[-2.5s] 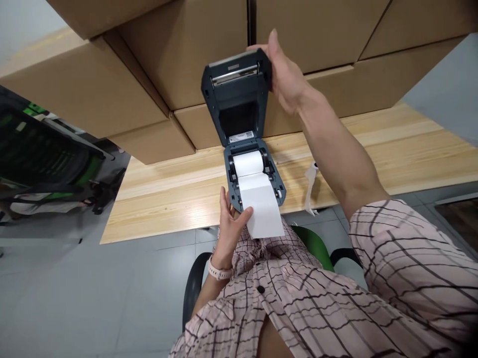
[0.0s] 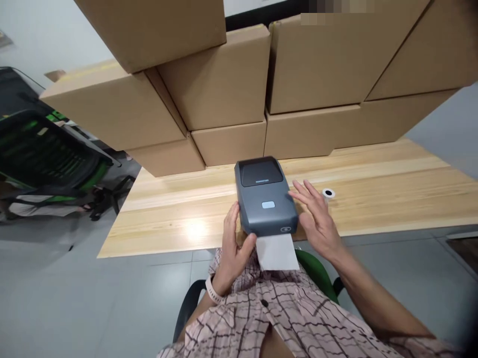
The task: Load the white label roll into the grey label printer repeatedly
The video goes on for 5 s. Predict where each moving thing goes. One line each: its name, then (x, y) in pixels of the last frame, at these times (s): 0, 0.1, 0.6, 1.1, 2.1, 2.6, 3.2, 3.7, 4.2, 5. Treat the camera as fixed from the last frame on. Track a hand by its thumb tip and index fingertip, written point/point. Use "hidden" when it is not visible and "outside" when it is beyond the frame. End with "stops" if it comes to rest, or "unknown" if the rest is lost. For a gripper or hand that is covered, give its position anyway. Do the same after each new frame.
grey label printer: (265, 196) (266, 194) (267, 192) (261, 173) (259, 169) (261, 173) (261, 174) (260, 172) stops
large white label roll: (259, 185) (259, 185) (259, 185) (259, 185) (264, 183) (297, 159) (290, 166) stops
small white paper roll with black core: (328, 195) (328, 195) (328, 195) (328, 195) (328, 195) (328, 195) (328, 195) (358, 193) (259, 195) (261, 196)
left hand: (251, 231)/(238, 203) (253, 233)/(238, 204) (241, 227)/(236, 200) (233, 160)/(222, 138) (243, 197)/(245, 181) stops
right hand: (292, 213)/(281, 194) (304, 212)/(291, 190) (317, 214)/(295, 192) (287, 115)/(283, 94) (274, 196)/(246, 169) (294, 169)/(291, 147) (326, 188)/(315, 174) (346, 200)/(326, 196) (255, 199)/(246, 192) (259, 215)/(253, 205)

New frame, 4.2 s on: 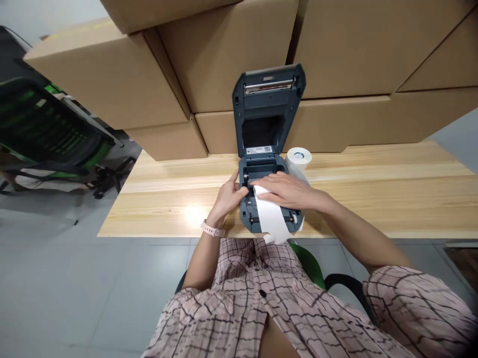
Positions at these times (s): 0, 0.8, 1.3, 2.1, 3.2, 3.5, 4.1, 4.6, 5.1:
grey label printer: (266, 165) (265, 163) (264, 161) (265, 163) (269, 188) (269, 188) (269, 191) (270, 191) (272, 180)
right hand: (257, 194)/(248, 186) (260, 211)/(255, 200) (266, 223)/(255, 214) (329, 83)/(320, 63) (282, 210)/(302, 171) (284, 209)/(297, 174) (284, 208)/(290, 182) (280, 222)/(271, 198) (329, 173)/(306, 111)

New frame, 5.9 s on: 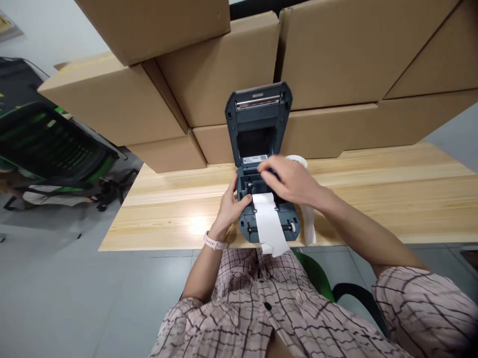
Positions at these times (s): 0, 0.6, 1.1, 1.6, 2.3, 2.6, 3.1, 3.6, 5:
grey label printer: (261, 171) (262, 172) (262, 172) (263, 172) (263, 171) (260, 168) (261, 168) (262, 169) (267, 198)
large white label roll: (297, 163) (297, 163) (297, 163) (297, 163) (309, 161) (261, 186) (259, 190) (260, 187) (260, 187)
small white paper roll with black core: (263, 200) (301, 191) (329, 192) (321, 195) stops
left hand: (253, 193)/(238, 171) (242, 196)/(236, 170) stops
right hand: (263, 167)/(259, 166) (307, 199)/(287, 186) (328, 199)/(322, 186) (325, 183)/(320, 165) (312, 164)/(286, 161) (265, 201)/(259, 184) (255, 203)/(252, 187) (262, 251)/(251, 221) (295, 208)/(275, 188)

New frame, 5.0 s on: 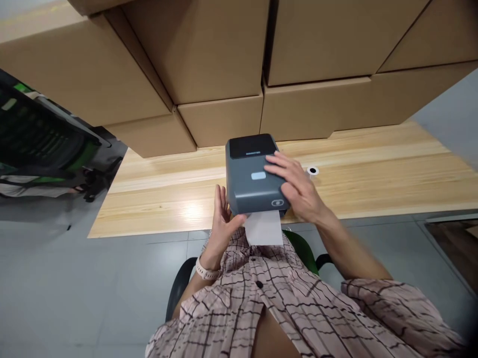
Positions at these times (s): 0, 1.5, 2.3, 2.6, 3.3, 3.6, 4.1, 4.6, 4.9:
grey label printer: (256, 176) (256, 177) (255, 180) (256, 179) (259, 174) (255, 153) (252, 148) stops
right hand: (283, 185)/(264, 166) (277, 201)/(281, 170) (256, 207)/(253, 196) (275, 213)/(268, 180) (299, 203)/(287, 164) (293, 138)/(290, 86) (266, 67)/(269, 38) (244, 164)/(238, 152) (251, 183)/(235, 160)

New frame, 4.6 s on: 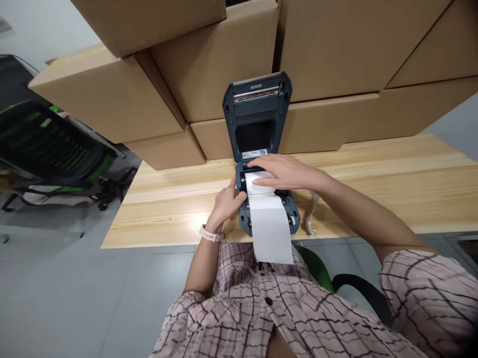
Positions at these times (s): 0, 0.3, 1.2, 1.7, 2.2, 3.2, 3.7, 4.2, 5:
large white label roll: (260, 183) (261, 186) (296, 153) (293, 159) stops
small white paper roll with black core: (316, 196) (316, 196) (316, 196) (316, 196) (362, 195) (259, 195) (261, 196) stops
left hand: (243, 193)/(243, 177) (242, 193)/(243, 177) (241, 194)/(245, 177) (241, 194)/(244, 176) (242, 194)/(245, 176) (248, 190)/(240, 169) (248, 190)/(240, 168) (250, 188)/(240, 168) (252, 188)/(241, 167)
right hand: (253, 179)/(247, 166) (260, 197)/(244, 173) (292, 160)/(293, 138) (326, 171)/(323, 156) (360, 205)/(317, 198) (258, 206)/(248, 190) (266, 225)/(253, 213) (266, 231)/(253, 219) (267, 234)/(252, 221)

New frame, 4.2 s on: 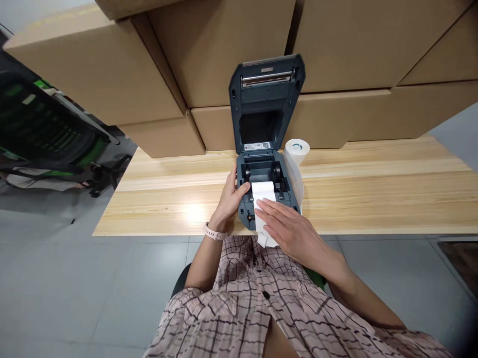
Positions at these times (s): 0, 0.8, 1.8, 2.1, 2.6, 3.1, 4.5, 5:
grey label printer: (264, 158) (264, 158) (265, 178) (266, 187) (267, 189) (267, 191) (262, 164) (262, 156)
left hand: (250, 181)/(241, 160) (253, 181)/(242, 159) (232, 214)/(218, 184) (256, 205)/(232, 178) (248, 227)/(245, 224) (280, 240)/(274, 248) unknown

